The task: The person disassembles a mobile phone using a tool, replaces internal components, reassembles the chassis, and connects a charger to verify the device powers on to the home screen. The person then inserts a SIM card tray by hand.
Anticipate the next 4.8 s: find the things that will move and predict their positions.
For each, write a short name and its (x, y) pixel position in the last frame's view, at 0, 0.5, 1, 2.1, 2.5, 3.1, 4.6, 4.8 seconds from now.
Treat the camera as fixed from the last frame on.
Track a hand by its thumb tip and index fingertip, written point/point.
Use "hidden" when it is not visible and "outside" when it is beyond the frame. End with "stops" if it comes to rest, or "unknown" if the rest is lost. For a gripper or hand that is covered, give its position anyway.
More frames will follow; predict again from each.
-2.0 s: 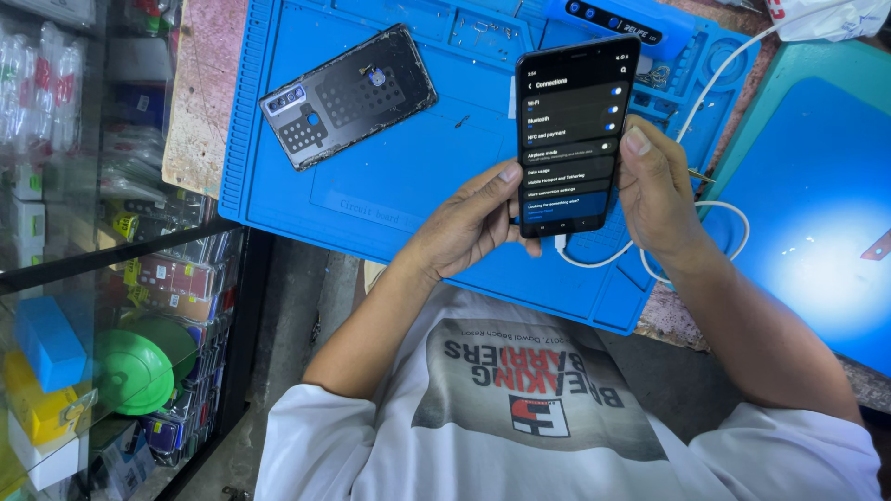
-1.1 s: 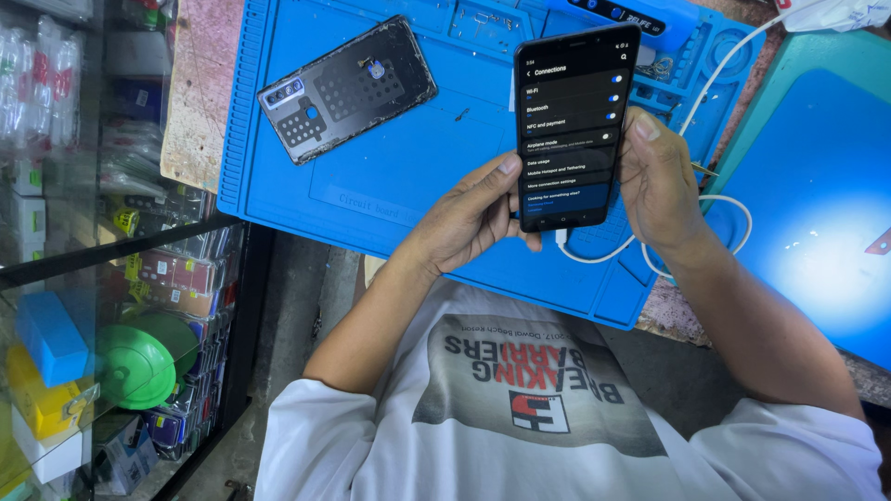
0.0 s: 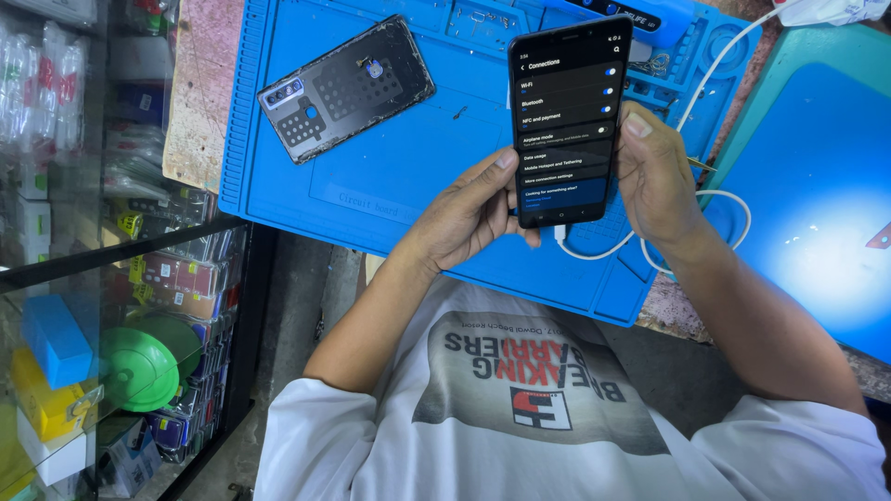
smartphone with its back cover off: (567, 124) (567, 123) (565, 123) (581, 118) (626, 86) (607, 95) (629, 212) (622, 212)
white charging cable: (645, 249) (645, 249) (645, 249) (654, 247) (657, 244) (661, 247) (714, 326) (719, 320)
left hand: (503, 150)/(554, 154) (503, 152)/(551, 155) (501, 152)/(547, 164) (515, 152)/(553, 135) (489, 17)/(479, 2) (485, 18)/(470, 3) (495, 51)/(488, 27) (488, 113)/(483, 100)
right hand: (640, 116)/(581, 123) (658, 113)/(582, 121) (654, 115)/(578, 120) (595, 138)/(585, 109) (641, 95)/(619, 72) (621, 113)/(614, 91) (634, 226)/(635, 189) (638, 227)/(630, 197)

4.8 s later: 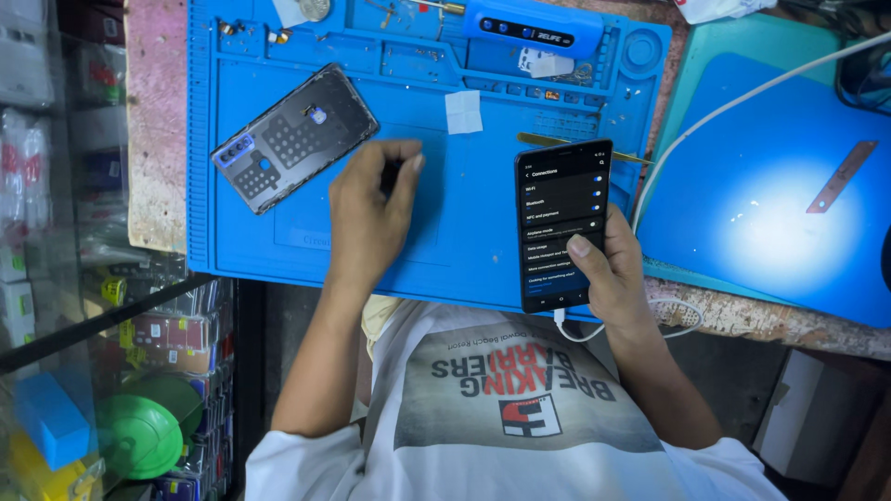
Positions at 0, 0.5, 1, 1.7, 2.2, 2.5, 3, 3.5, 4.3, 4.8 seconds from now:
smartphone with its back cover off: (562, 228) (585, 206) (571, 178) (580, 178) (574, 199) (536, 229) (533, 245) (548, 234) (595, 246) (575, 231)
white charging cable: (668, 317) (676, 294) (616, 327) (614, 333) (614, 336) (609, 333) (601, 334) (610, 326) (605, 341) (602, 348)
metal SIM ejector pin: hidden hidden hidden hidden hidden (483, 178) (457, 198) (485, 206) (535, 221) (523, 199)
left hand: (417, 158)/(410, 147) (421, 193)/(420, 182) (421, 201)/(417, 189) (427, 188)/(432, 171) (460, 170)/(455, 157) (468, 197)/(465, 183) (447, 209)/(438, 195) (414, 219)/(407, 210) (522, 243)/(514, 231) (510, 215)/(512, 196)
right hand: (578, 240)/(569, 212) (622, 220)/(585, 180) (647, 204)/(564, 178) (584, 255)/(561, 179) (651, 218)/(543, 191) (604, 240)/(506, 223) (595, 256)/(505, 246) (548, 298)/(543, 228) (575, 277)/(614, 212) (567, 266)/(590, 205)

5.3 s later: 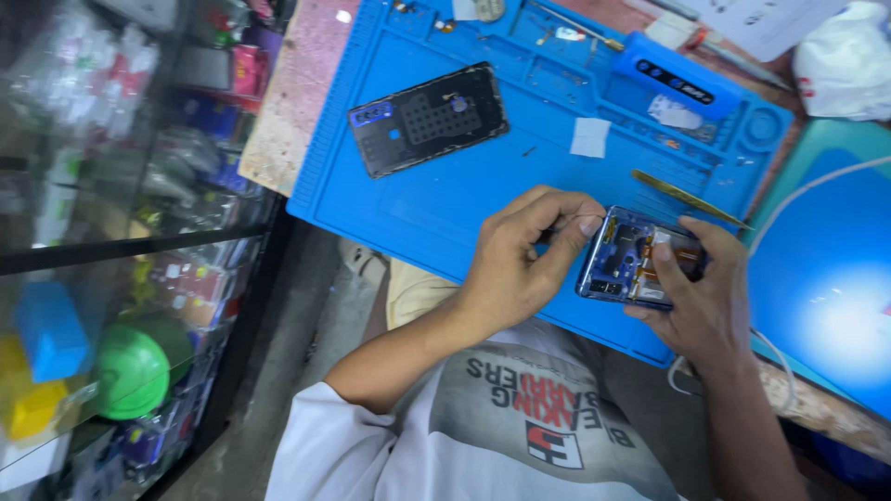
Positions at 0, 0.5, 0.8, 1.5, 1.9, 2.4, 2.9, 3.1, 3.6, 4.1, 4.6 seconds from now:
smartphone with its back cover off: (646, 260) (615, 253) (610, 254) (608, 257) (603, 257) (603, 260) (602, 258) (605, 256) (614, 242) (629, 237) (629, 237)
metal SIM ejector pin: (585, 214) (542, 192) (537, 192) (528, 193) stops
small dark SIM tray: hidden hidden hidden hidden hidden hidden (535, 227) (524, 221) (549, 223) (589, 259) (571, 254)
small white SIM card: hidden hidden hidden hidden hidden hidden hidden (527, 221) (554, 224) (597, 260) (590, 259)
left hand: (589, 223)/(595, 213) (535, 197)/(542, 189) (532, 207)/(536, 198) (533, 227)/(530, 228) (536, 225)/(544, 218) (521, 229)/(541, 218) (526, 226)/(532, 224) (515, 220)/(523, 218) (542, 227)/(546, 215) (572, 279)/(600, 256) (570, 264)/(579, 241)
right hand: (617, 308)/(652, 242) (601, 300)/(621, 241) (598, 301)/(613, 242) (597, 306)/(604, 249) (595, 306)/(600, 250) (595, 310)/(600, 253) (596, 307)/(600, 251) (600, 307)/(607, 250) (610, 284)/(629, 240) (609, 257)/(594, 262) (603, 258)/(593, 258)

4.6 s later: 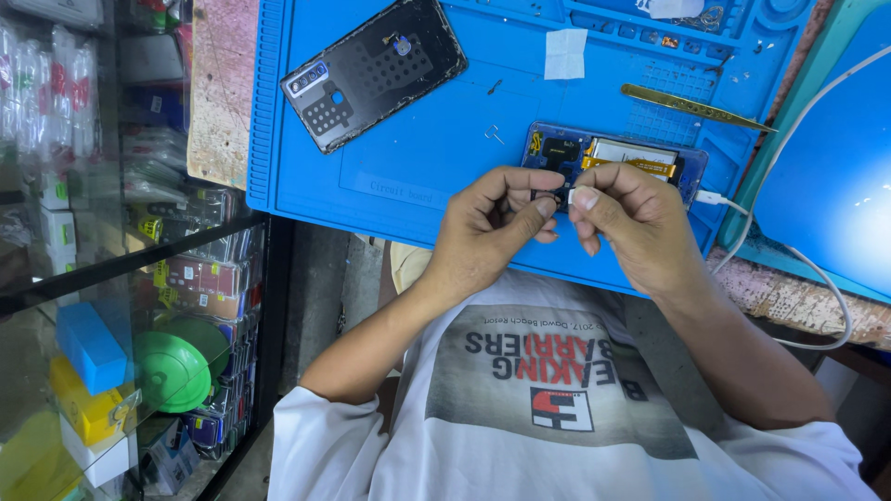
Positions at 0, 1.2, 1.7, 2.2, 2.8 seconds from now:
smartphone with its back cover off: (613, 166) (594, 176) (635, 170) (645, 221) (619, 198)
white charging cable: (796, 253) (796, 253) (742, 326) (728, 329) (709, 339)
small dark SIM tray: (547, 196) (461, 181) (476, 153) (536, 198) (525, 148)
left hand: (547, 207)/(556, 180) (470, 185)/(472, 174) (484, 158)/(485, 145) (542, 205)/(543, 194) (534, 159)/(528, 139)
right hand: (586, 194)/(576, 195) (590, 225)/(605, 169) (662, 193)/(675, 168) (672, 230)/(659, 208) (642, 204)/(634, 186)

